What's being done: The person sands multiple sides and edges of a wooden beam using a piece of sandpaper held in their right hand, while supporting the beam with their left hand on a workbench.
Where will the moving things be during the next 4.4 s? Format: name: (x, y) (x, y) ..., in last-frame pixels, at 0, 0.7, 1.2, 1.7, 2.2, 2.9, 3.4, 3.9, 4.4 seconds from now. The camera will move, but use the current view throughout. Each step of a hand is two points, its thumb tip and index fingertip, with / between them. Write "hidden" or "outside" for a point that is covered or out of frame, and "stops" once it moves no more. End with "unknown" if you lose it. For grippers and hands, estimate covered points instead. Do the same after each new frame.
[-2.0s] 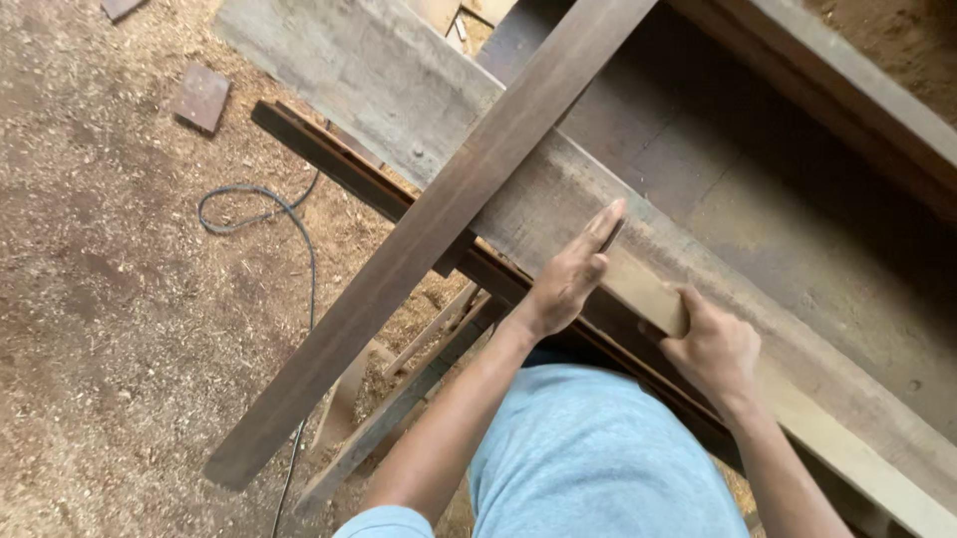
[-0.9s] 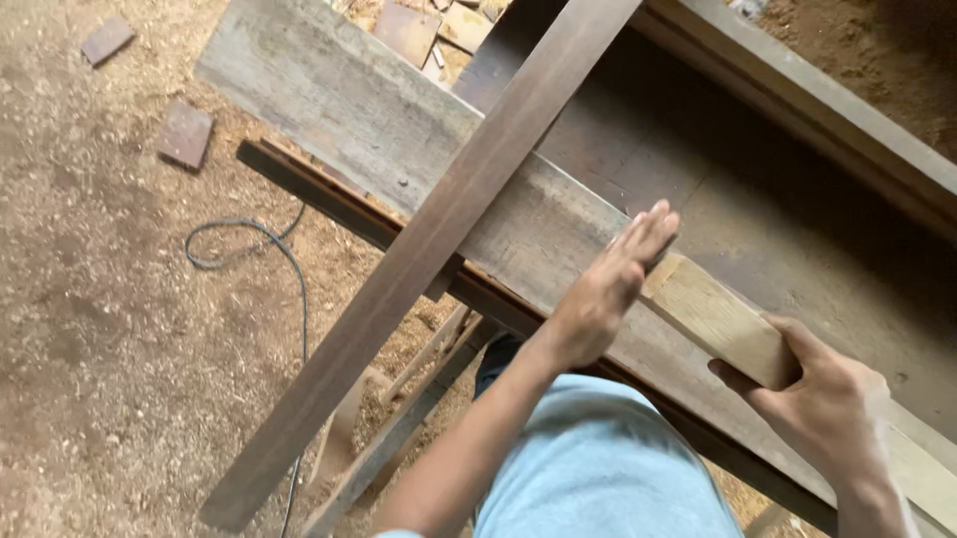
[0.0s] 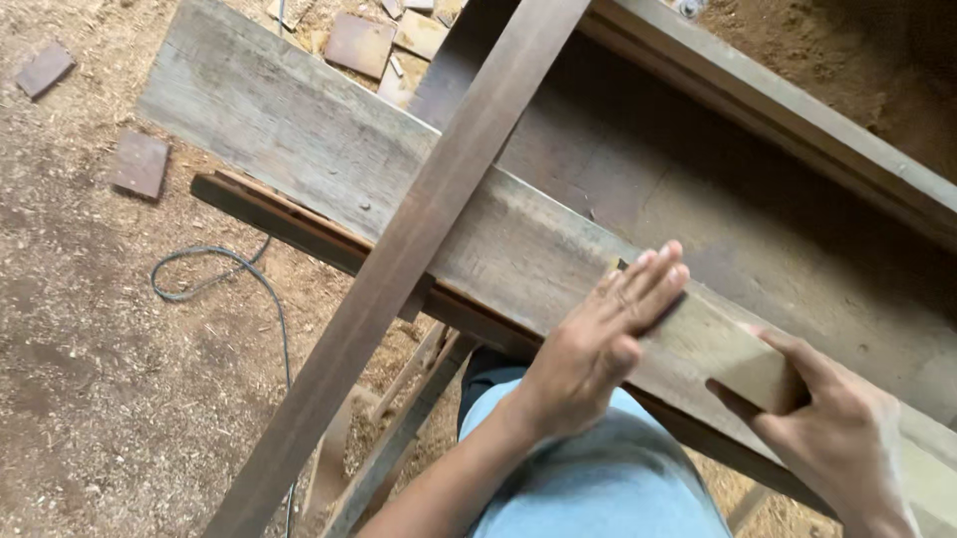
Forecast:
pale notched wooden beam: (755, 369) (774, 379) (777, 375) (773, 370) (766, 375) (710, 370) (713, 357) (774, 400) (739, 390)
dark piece of sandpaper: (661, 306) (690, 305) (687, 320) (677, 290) (678, 340) (575, 255) (557, 291) (522, 284) (513, 286)
left hand: (636, 338)/(685, 266) (686, 389)/(712, 298) (724, 364)/(719, 258) (753, 369)/(719, 187) (674, 382)/(714, 292) (569, 238)/(605, 223) (528, 279)/(586, 244) (536, 278)/(556, 254) (512, 267)/(525, 238)
right hand: (750, 411)/(773, 352) (757, 412)/(791, 342) (741, 400)/(774, 333) (753, 397)/(770, 323) (730, 398)/(762, 331) (681, 382)/(695, 328) (672, 388)/(706, 310) (609, 384)/(629, 268) (582, 381)/(584, 290)

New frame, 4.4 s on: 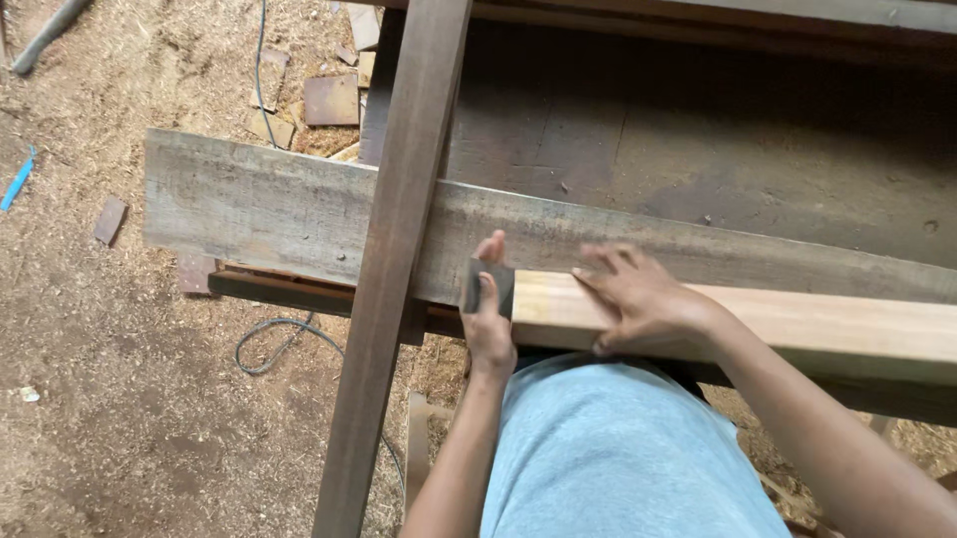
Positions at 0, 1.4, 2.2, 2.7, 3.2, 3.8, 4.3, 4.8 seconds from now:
pale notched wooden beam: (755, 324) (768, 306) (777, 305) (771, 300) (738, 301) (834, 307) (935, 328) (891, 354)
dark piece of sandpaper: (490, 288) (596, 293) (590, 286) (588, 287) (549, 291) (660, 300) (743, 317) (688, 332)
left hand: (480, 272)/(491, 239) (622, 345)/(591, 238) (515, 263)/(530, 249) (510, 257)/(544, 259) (451, 265)/(507, 224) (601, 283)/(597, 251) (663, 267)/(633, 278) (656, 296)/(646, 270)
right hand: (600, 357)/(577, 266) (608, 295)/(616, 234) (560, 309)/(569, 245) (553, 320)/(564, 240) (514, 323)/(507, 258) (634, 328)/(645, 248) (709, 339)/(740, 271) (657, 357)/(684, 281)

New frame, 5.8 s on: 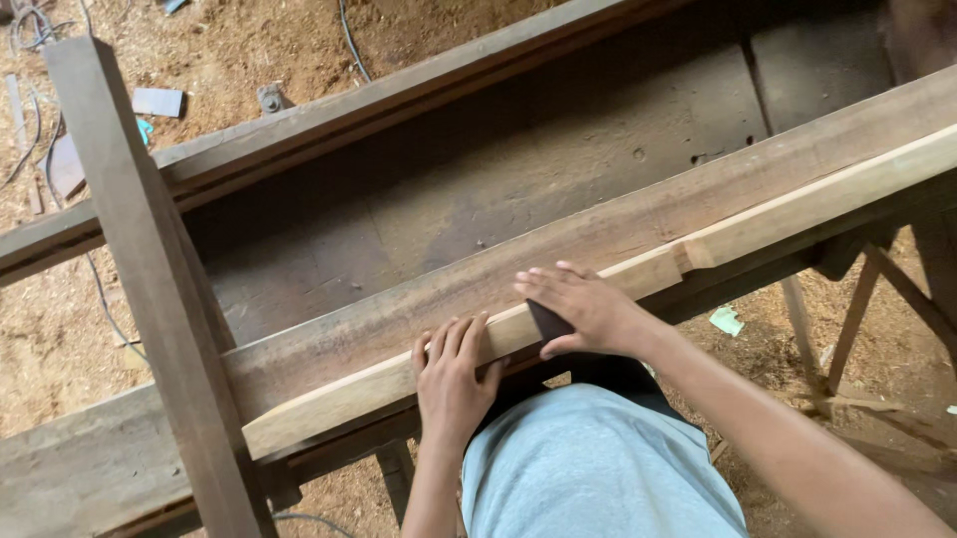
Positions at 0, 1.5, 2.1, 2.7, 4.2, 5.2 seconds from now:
pale notched wooden beam: (658, 269) (665, 266) (659, 265) (620, 289) (732, 240) (826, 204)
dark piece of sandpaper: (549, 320) (699, 253) (692, 259) (750, 239) outside outside
left hand: (502, 363)/(479, 313) (636, 260)/(623, 270) (651, 259)/(639, 257) (714, 223)/(691, 198) (913, 178)/(924, 137) outside
right hand: (545, 358)/(523, 281) (692, 295)/(666, 208) (697, 290)/(672, 223) (750, 267)/(742, 193) outside outside

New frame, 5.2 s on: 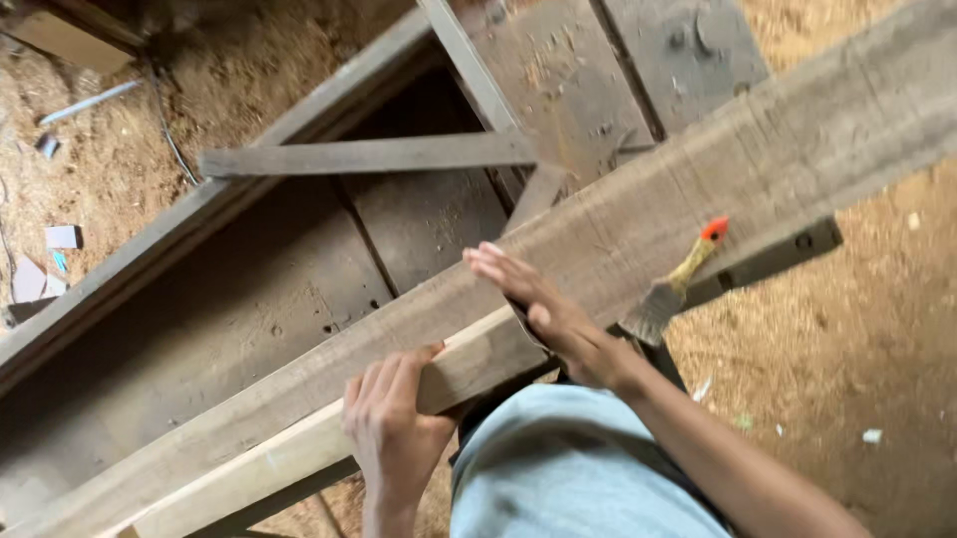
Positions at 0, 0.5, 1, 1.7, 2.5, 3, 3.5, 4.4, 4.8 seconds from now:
pale notched wooden beam: (262, 471) (255, 471) (275, 467) (266, 474) (228, 479) (237, 476) (222, 486) (208, 491) (198, 499)
dark piece of sandpaper: (528, 324) (523, 329) (531, 318) (541, 306) (543, 302) (518, 324) (490, 338) (420, 378) (409, 384)
left hand: (451, 391)/(433, 350) (439, 396)/(434, 351) (479, 389)/(454, 343) (509, 351)/(492, 324) (549, 320)/(523, 291) (470, 357)/(461, 313) (437, 404)/(380, 346) (381, 425)/(342, 383) (360, 436)/(318, 398)
right hand: (531, 309)/(478, 262) (531, 318)/(479, 268) (533, 284)/(494, 279) (532, 286)/(489, 274) (532, 339)/(517, 255) (522, 373)/(470, 288) (493, 377)/(445, 306) (419, 414)/(376, 344) (408, 421)/(369, 349)

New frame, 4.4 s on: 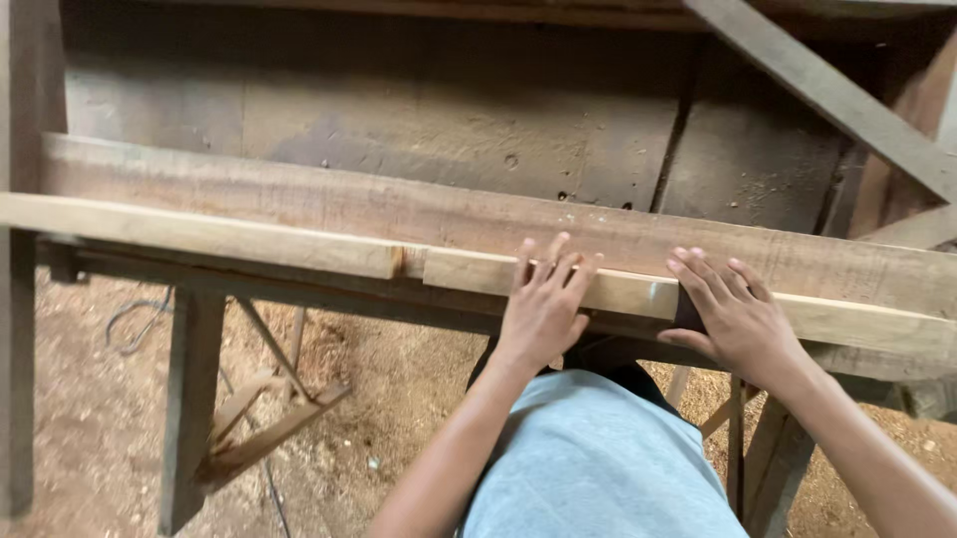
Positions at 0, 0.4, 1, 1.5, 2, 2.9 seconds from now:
pale notched wooden beam: (411, 263) (415, 264) (417, 261) (415, 261) (431, 264) (425, 266)
dark piece of sandpaper: (689, 306) (662, 302) (528, 286) (483, 278) (511, 291) (629, 295)
left hand: (580, 318)/(592, 257) (574, 315)/(577, 255) (431, 232)/(429, 246) (433, 250)/(429, 244) (462, 268)/(461, 253) (539, 300)/(547, 264)
right hand: (650, 335)/(659, 246) (628, 333)/(633, 245) (495, 314)/(505, 233) (464, 305)/(477, 230) (477, 317)/(496, 231) (603, 330)/(628, 256)

